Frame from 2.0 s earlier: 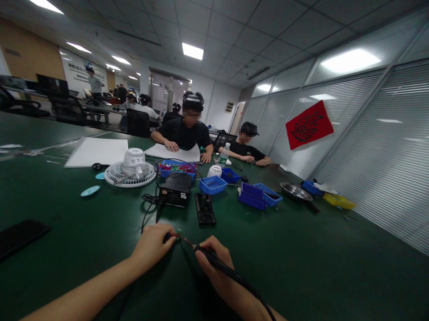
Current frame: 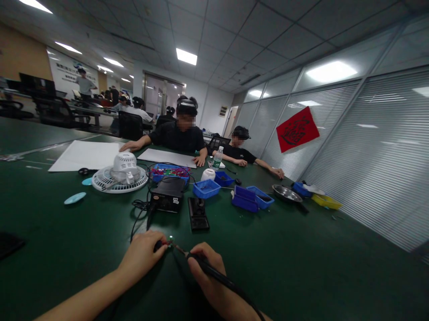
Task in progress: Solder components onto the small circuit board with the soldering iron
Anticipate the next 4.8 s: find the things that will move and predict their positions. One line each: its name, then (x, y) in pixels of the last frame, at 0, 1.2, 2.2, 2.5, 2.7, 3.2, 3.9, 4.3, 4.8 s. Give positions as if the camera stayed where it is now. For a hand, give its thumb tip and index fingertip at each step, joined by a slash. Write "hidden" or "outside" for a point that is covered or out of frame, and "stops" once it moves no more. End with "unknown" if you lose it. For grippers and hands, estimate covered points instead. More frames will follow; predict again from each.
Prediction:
black soldering iron: (205, 267) (206, 268) (204, 269) (204, 269) (204, 268) (204, 269) (205, 267) (240, 236) (210, 261)
right hand: (192, 260)/(192, 262) (193, 260)/(192, 262) (191, 261)/(190, 263) (191, 262)/(191, 264) (192, 262)/(191, 262) (191, 261)/(190, 262) (193, 259)/(192, 261) (229, 224)/(228, 220) (197, 254)/(195, 257)

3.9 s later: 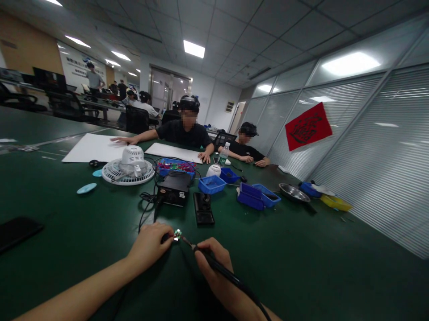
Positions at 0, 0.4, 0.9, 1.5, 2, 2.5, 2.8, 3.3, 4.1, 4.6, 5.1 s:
black soldering iron: (210, 260) (247, 233) (216, 256) (210, 262) stops
right hand: (199, 252)/(198, 254) (236, 221)/(235, 216) (203, 248)/(201, 250) (198, 253)/(197, 254) (196, 256)/(194, 257) stops

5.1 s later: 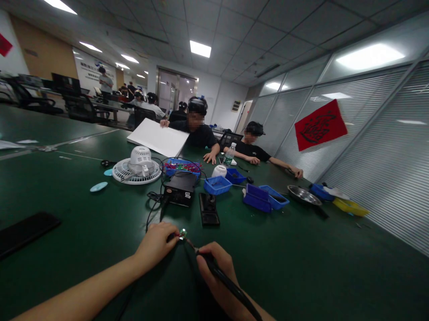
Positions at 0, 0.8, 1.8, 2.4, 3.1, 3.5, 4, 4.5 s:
black soldering iron: (213, 266) (214, 266) (220, 264) (216, 264) (215, 265) (219, 259) (218, 252) (215, 257)
right hand: (200, 257)/(199, 257) (201, 258)/(199, 257) (207, 254)/(205, 254) (203, 256)/(201, 256) (203, 256)/(201, 257) (205, 251)/(205, 249) (205, 247)/(206, 247) (202, 254)/(201, 253)

